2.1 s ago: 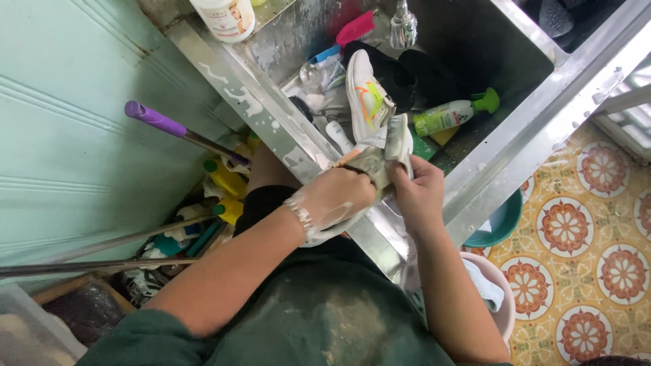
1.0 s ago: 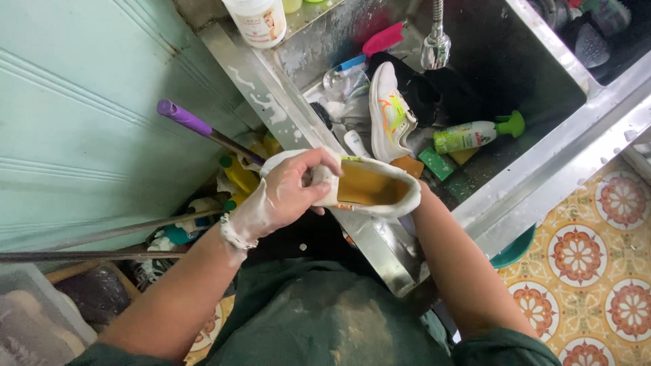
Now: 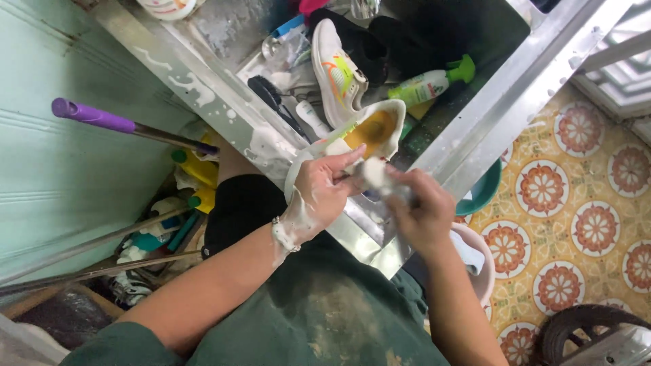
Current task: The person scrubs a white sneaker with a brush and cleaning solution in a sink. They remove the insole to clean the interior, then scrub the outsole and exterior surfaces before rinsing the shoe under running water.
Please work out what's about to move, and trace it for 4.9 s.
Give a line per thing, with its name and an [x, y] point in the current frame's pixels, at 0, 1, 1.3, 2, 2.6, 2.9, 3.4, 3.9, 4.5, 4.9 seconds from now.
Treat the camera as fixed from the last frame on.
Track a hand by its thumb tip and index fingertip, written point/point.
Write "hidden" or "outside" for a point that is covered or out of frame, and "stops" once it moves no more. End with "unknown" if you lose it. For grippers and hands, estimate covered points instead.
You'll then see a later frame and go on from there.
white sneaker with orange and lime accents: [344, 148] [354, 143] [356, 141] [359, 136] [358, 139] [358, 138] [361, 141] [363, 139] [357, 162] [341, 166]
white scrub brush with gray bristles: [382, 179] [405, 164] [401, 167] [393, 172] [399, 170] [381, 183] [399, 171] [400, 167] [390, 167] [371, 177]
yellow insole: [368, 132] [377, 128] [379, 130] [382, 126] [383, 129] [382, 127] [385, 130] [388, 127] [376, 147] [360, 145]
left hand: [356, 175]/[362, 144] [361, 178]/[361, 145] [365, 180]/[366, 142] [369, 183]/[369, 143] [367, 180]/[369, 143] [364, 179]/[367, 141] [360, 178]/[366, 143] [364, 180]/[369, 145] [355, 190]/[344, 147] [336, 168]/[324, 172]
right hand: [381, 196]/[387, 181] [397, 176]/[402, 168] [395, 180]/[397, 171] [391, 179]/[392, 172] [386, 181]/[388, 169] [382, 187]/[385, 179] [388, 179]/[390, 171] [394, 184]/[400, 175] [384, 180]/[390, 182] [350, 192]/[372, 171]

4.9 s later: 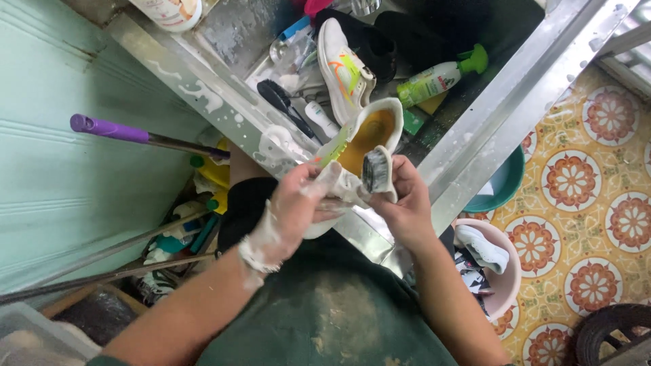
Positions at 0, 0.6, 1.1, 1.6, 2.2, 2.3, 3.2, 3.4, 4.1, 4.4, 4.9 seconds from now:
white sneaker with orange and lime accents: [348, 165] [346, 159] [361, 159] [357, 159] [362, 160] [360, 158] [358, 153] [359, 158] [362, 156] [355, 156] [359, 159]
white scrub brush with gray bristles: [378, 175] [396, 174] [381, 191] [367, 205] [381, 189] [400, 168] [373, 202] [398, 184] [401, 187] [403, 174] [401, 179]
yellow insole: [366, 142] [349, 131] [360, 131] [356, 131] [360, 130] [358, 126] [357, 123] [358, 126] [362, 128] [356, 125] [361, 129]
left hand: [341, 167]/[331, 171] [361, 179]/[365, 185] [364, 180]/[376, 180] [361, 191]/[374, 184] [373, 195]/[377, 194] [368, 195]/[375, 199] [367, 187]/[377, 182] [367, 185]/[376, 185] [374, 177]/[377, 181] [378, 199]/[376, 182] [375, 193]/[377, 199]
right hand: [358, 190]/[379, 168] [402, 186]/[403, 177] [389, 190]/[392, 192] [387, 201]/[392, 198] [394, 192]/[397, 188] [402, 185]/[402, 178] [389, 205]/[391, 199] [396, 199]/[399, 194] [404, 197]/[406, 190] [401, 192]/[402, 189] [399, 193]/[403, 188]

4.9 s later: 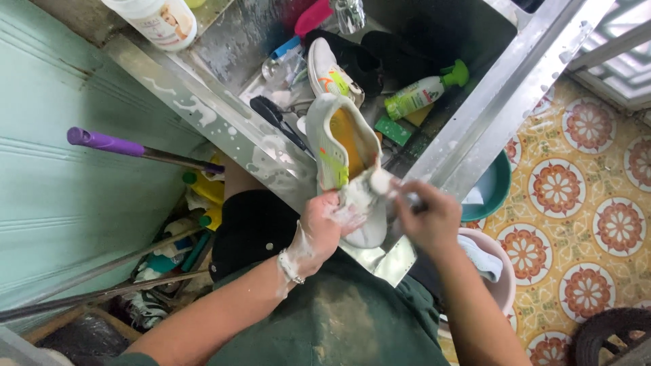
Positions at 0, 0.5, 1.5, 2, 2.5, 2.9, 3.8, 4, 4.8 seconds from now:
white sneaker with orange and lime accents: [349, 169] [347, 168] [336, 194] [303, 194] [312, 177] [305, 150] [308, 87] [332, 97] [417, 146]
white scrub brush with gray bristles: [390, 187] [371, 204] [414, 167] [368, 153] [362, 161] [373, 163] [393, 149] [396, 147] [422, 200]
yellow insole: [349, 140] [348, 144] [345, 166] [327, 193] [329, 190] [330, 183] hidden hidden hidden
left hand: [365, 201]/[368, 207] [351, 198]/[353, 212] [329, 202]/[311, 223] [260, 193]/[277, 184] [250, 150]/[231, 138] [284, 158]/[309, 152] [284, 80]/[318, 111] [316, 98]/[331, 113] [423, 140]/[409, 157]
right hand: [388, 201]/[392, 195] [380, 208]/[382, 203] [412, 182]/[426, 164] [370, 166]/[377, 145] [343, 196]/[348, 196] [336, 196]/[349, 182] [353, 177]/[361, 164] [390, 173]/[392, 156] [422, 207]/[425, 192]

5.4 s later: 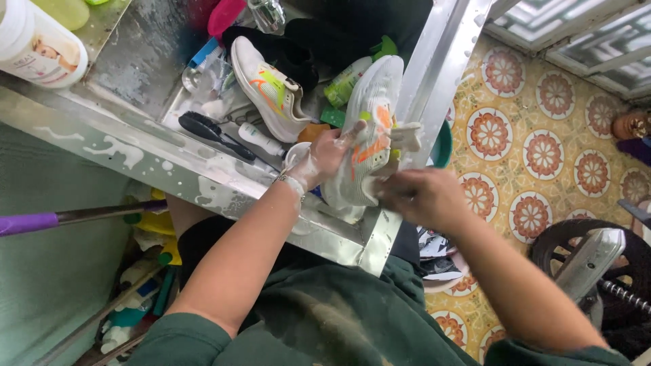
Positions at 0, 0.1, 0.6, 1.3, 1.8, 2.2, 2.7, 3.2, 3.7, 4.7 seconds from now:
white sneaker with orange and lime accents: [368, 134] [366, 134] [364, 134] [359, 136] [359, 135] [362, 134] [363, 136] [403, 156] [302, 111] [295, 101]
white scrub brush with gray bristles: [380, 188] [419, 167] [385, 180] [408, 160] [399, 159] [395, 171] [409, 156] [390, 226] [418, 130] hidden
left hand: [376, 122]/[363, 157] [373, 123]/[359, 158] [376, 122]/[364, 150] [376, 120]/[364, 147] [375, 119]/[355, 148] [371, 119]/[359, 146] [372, 125]/[365, 150] [400, 171]/[378, 115] [299, 119]/[304, 114] [294, 101]/[271, 78]
right hand: [385, 190]/[389, 187] [408, 175]/[412, 169] [392, 187]/[393, 176] [410, 177]/[408, 167] [405, 169]/[407, 163] [384, 176]/[388, 168] [398, 174]/[406, 167] [378, 222]/[379, 223] [423, 145]/[419, 153] [289, 124]/[293, 114]

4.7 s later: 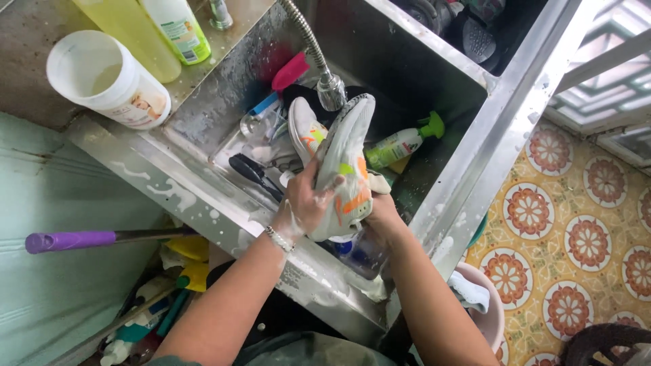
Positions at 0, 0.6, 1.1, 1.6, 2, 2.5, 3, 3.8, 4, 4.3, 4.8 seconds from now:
white sneaker with orange and lime accents: [344, 171] [337, 163] [341, 181] [299, 153] [272, 129] [264, 116] [278, 105] [281, 106] [280, 105] [284, 103] [270, 108]
yellow insole: hidden [369, 213] [376, 252] [358, 182] [332, 172] stops
green and white spray bottle: [400, 144] [400, 144] [400, 144] [400, 144] [400, 146] [392, 135] [373, 224] [363, 272] [364, 269] [364, 263] [411, 164]
left hand: [344, 174]/[325, 144] [340, 168]/[320, 133] [337, 179]/[326, 141] [298, 136]/[289, 144] [263, 114]/[283, 127] [246, 112]/[267, 110] [263, 134]/[269, 115] [265, 137]/[272, 117] [266, 134]/[272, 116] [267, 134]/[275, 115] [248, 130]/[271, 129]
right hand: [334, 190]/[338, 179] [345, 191]/[346, 178] [358, 236]/[355, 235] [370, 179]/[368, 181] [405, 128]/[413, 141] [401, 109]/[417, 121] [371, 184]/[360, 173] [327, 233]/[339, 244] [330, 226]/[341, 251] [332, 221]/[342, 236] [425, 121]/[425, 118]

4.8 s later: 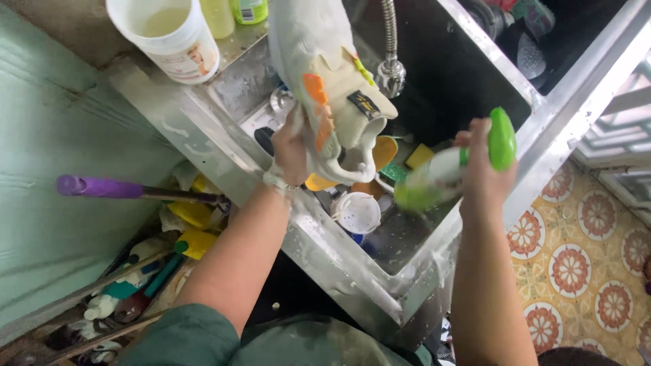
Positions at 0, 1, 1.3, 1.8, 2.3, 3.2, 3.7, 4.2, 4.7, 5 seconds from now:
white sneaker with orange and lime accents: [325, 86] [347, 112] [394, 169] [415, 198] [413, 205] [448, 252] [445, 251] [450, 255] [440, 250] [441, 245]
white scrub brush with gray bristles: [384, 184] [404, 184] [391, 258] [385, 253] hidden hidden hidden hidden hidden hidden
green and white spray bottle: [453, 169] [460, 123] stops
left hand: [298, 105]/[322, 108] [326, 130]/[334, 117] [386, 191]/[382, 161] [414, 204]/[405, 187] [420, 208]/[409, 191] [420, 283]/[428, 207] [424, 285]/[427, 209] [426, 284]/[431, 210] [424, 279]/[425, 208] [427, 271]/[426, 205]
right hand: [479, 128]/[474, 125] [400, 191]/[416, 177] [396, 274]/[397, 259] [403, 261]/[409, 260] [388, 259]/[394, 252] [378, 285]/[373, 259] [378, 281]/[377, 255] [379, 283]/[374, 257] [379, 286]/[373, 263] [370, 281]/[367, 265]

